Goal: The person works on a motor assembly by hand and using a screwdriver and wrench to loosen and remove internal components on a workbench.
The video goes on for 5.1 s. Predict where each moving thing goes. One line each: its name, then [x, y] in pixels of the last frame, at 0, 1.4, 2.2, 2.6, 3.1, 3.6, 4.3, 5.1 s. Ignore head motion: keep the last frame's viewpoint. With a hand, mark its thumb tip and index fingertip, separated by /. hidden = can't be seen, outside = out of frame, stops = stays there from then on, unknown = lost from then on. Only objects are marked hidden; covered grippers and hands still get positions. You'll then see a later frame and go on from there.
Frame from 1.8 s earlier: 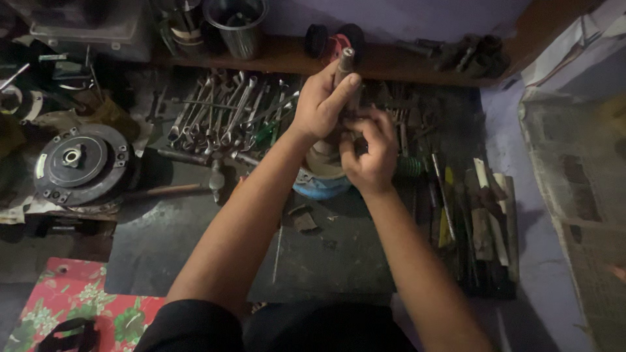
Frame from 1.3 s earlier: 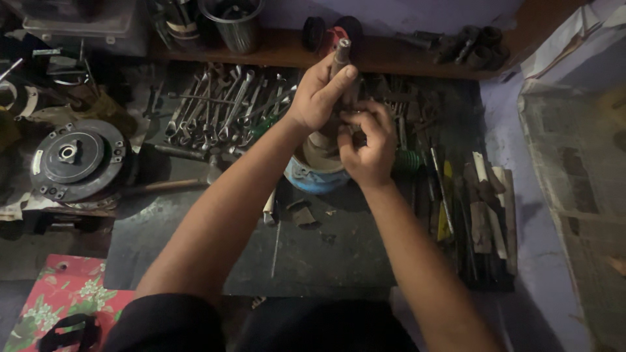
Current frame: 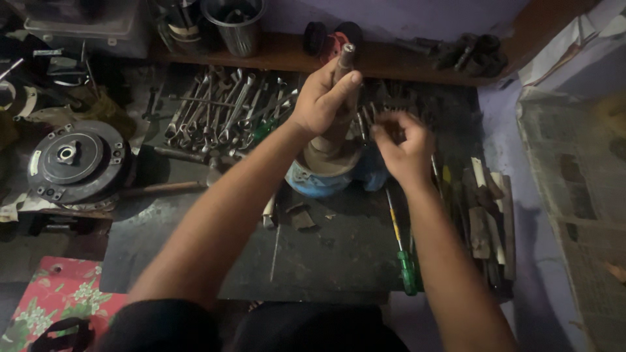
left hand: [357, 75]/[353, 82] [356, 85]/[354, 90] [354, 82]/[352, 87] [353, 84]/[350, 88] [356, 87]/[352, 93] [352, 89]/[346, 94] [351, 89]/[344, 98] [357, 86]/[349, 95]
right hand: [374, 127]/[378, 120] [412, 75]/[413, 75] [377, 113]/[376, 98] [346, 120]/[352, 107] [348, 121]/[354, 116] [345, 122]/[349, 119] [428, 120]/[442, 103] [352, 122]/[355, 114]

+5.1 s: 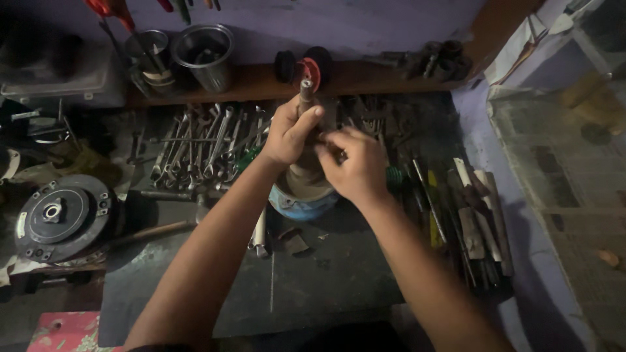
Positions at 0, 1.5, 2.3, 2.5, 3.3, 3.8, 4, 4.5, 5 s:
left hand: [319, 109]/[314, 118] [316, 63]/[308, 95] [328, 85]/[305, 100] [328, 75]/[310, 99] [328, 85]/[309, 109] [331, 85]/[312, 105] stops
right hand: [318, 145]/[320, 137] [316, 141]/[320, 134] [327, 145]/[328, 129] [320, 135]/[322, 125] [320, 132]/[320, 122] [326, 116]/[326, 110] [324, 123]/[325, 111] [295, 200]/[303, 195] [293, 256]/[294, 252]

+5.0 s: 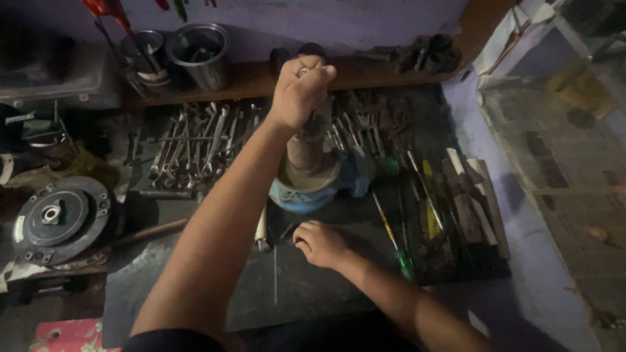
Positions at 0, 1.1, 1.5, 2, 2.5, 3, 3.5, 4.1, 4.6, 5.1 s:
small piece of sandpaper: [300, 241] hidden hidden hidden hidden hidden hidden [326, 160] [333, 155] [329, 148]
right hand: [296, 245]/[296, 241] [313, 168]/[325, 115] [308, 174]/[325, 116] [297, 188]/[323, 128] [307, 192]/[328, 139] [301, 187]/[327, 138] [306, 175]/[324, 119] [323, 178]/[335, 132] [344, 145]/[328, 140] [332, 151]/[323, 135]

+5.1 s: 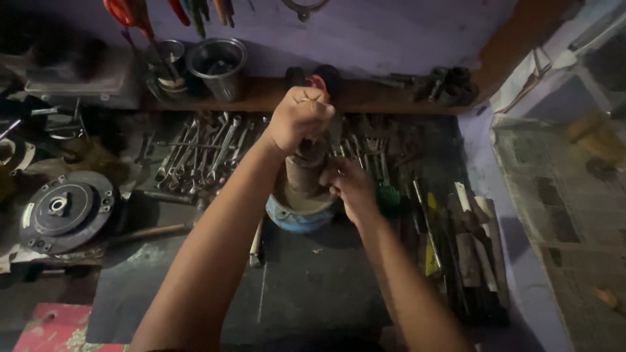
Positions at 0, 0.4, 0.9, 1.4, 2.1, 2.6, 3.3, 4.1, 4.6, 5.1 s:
small piece of sandpaper: [329, 174] [334, 159] hidden hidden hidden hidden hidden hidden hidden hidden
left hand: [330, 107]/[306, 118] [329, 106]/[306, 119] [328, 107]/[304, 117] [336, 111]/[308, 119] [330, 109]/[306, 120] [329, 109]/[310, 121] [321, 88]/[314, 112] [332, 102]/[315, 118] stops
right hand: [332, 177]/[325, 160] [329, 178]/[328, 158] [330, 134]/[318, 130] [337, 169]/[320, 160] [288, 217]/[308, 166] [296, 211]/[308, 156] [298, 202]/[311, 146] [330, 172]/[327, 156] [330, 145]/[325, 147] [335, 148]/[323, 143]

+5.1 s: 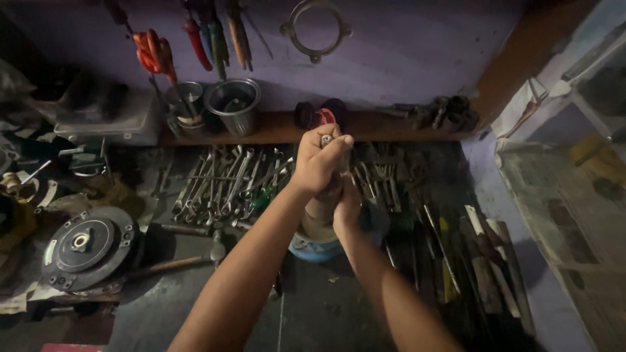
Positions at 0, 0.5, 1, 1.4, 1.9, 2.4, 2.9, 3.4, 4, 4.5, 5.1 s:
right hand: [348, 178]/[336, 173] [354, 158]/[339, 146] [345, 174]/[331, 164] [347, 172]/[334, 168] [350, 166]/[334, 163] [359, 170]/[334, 158] [358, 174]/[337, 160] [354, 177]/[334, 163] [341, 198]/[345, 172] [348, 193]/[346, 183] [343, 195]/[345, 181]

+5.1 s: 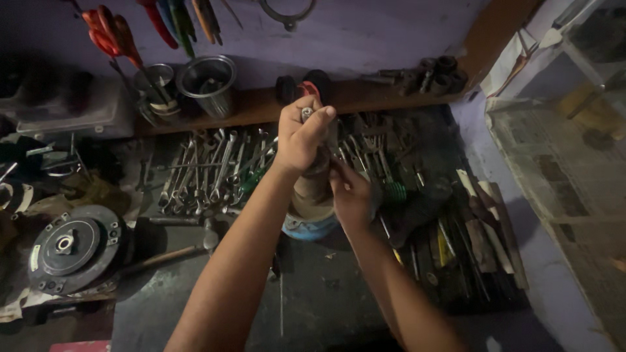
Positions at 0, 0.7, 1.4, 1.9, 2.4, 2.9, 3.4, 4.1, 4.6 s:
motor rotor and shaft assembly with blue housing: [313, 186] [311, 186] [308, 192] [308, 189] [311, 191] [313, 198] [310, 189] [312, 175] [311, 184]
left hand: [329, 110]/[316, 126] [326, 109]/[312, 128] [330, 114]/[312, 130] [326, 112]/[313, 129] [313, 122]/[305, 141] [294, 110]/[297, 138] [330, 128]/[312, 142] [328, 117]/[320, 129] [329, 126]/[314, 137]
right hand: [331, 171]/[332, 156] [334, 179]/[332, 175] [333, 177]/[329, 173] [332, 180]/[329, 180] [333, 182]/[326, 161] [320, 178]/[314, 160] [334, 181]/[325, 170] [336, 180]/[327, 183] [340, 173]/[330, 179]

